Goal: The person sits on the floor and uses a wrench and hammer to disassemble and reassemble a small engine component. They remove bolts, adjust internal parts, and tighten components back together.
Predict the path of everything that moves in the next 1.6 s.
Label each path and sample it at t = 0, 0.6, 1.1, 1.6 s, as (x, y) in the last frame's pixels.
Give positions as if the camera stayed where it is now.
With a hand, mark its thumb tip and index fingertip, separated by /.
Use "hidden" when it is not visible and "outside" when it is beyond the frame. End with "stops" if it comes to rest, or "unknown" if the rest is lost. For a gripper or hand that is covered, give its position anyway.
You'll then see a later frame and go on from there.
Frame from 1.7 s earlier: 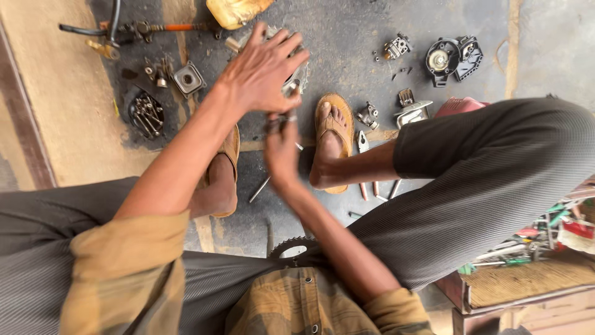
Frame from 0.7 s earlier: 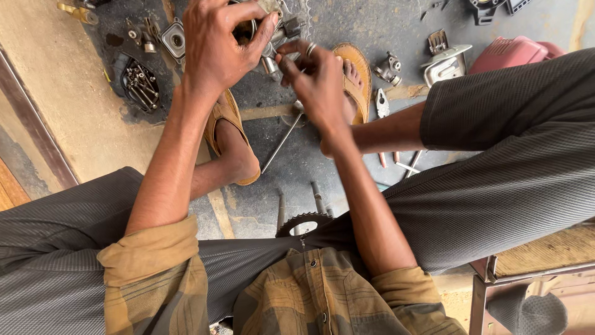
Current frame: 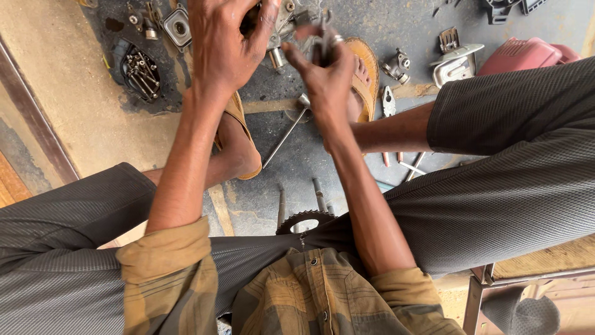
metal engine housing with shaft: (274, 22) (265, 19) (263, 21) (257, 21)
small steel spanner: (324, 37) (288, 49) (292, 44) (292, 40)
left hand: (271, 5)/(268, 8) outside (265, 6)/outside (268, 3)/outside
right hand: (284, 52)/(294, 38) (271, 51)/(274, 40) (281, 54)/(280, 46) (279, 49)/(278, 37)

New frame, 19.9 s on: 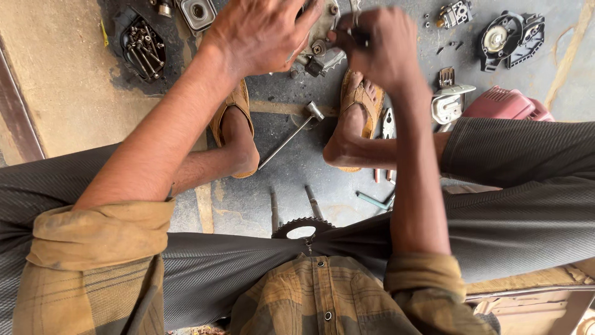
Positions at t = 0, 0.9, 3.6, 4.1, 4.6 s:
small steel spanner: (356, 20) (332, 60) hidden (358, 15) (340, 16)
left hand: (299, 22)/outside (305, 23)/(301, 2) (323, 15)/outside outside (297, 3)/outside
right hand: (330, 34)/(338, 30) (303, 64)/(335, 46) (334, 52)/(338, 48) (336, 7)/(340, 7) (331, 10)/(340, 18)

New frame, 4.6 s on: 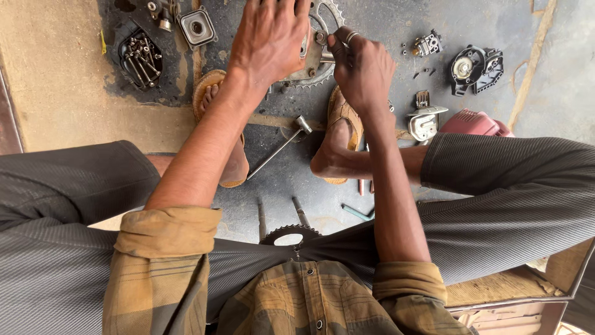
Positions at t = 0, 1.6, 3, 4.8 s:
metal engine housing with shaft: (301, 48) (309, 57) (356, 1) (311, 32)
left hand: (299, 28)/outside (300, 41)/outside outside (263, 4)/(274, 25)
right hand: (331, 37)/(337, 45) (308, 84)/(344, 44) (344, 55)/outside unknown

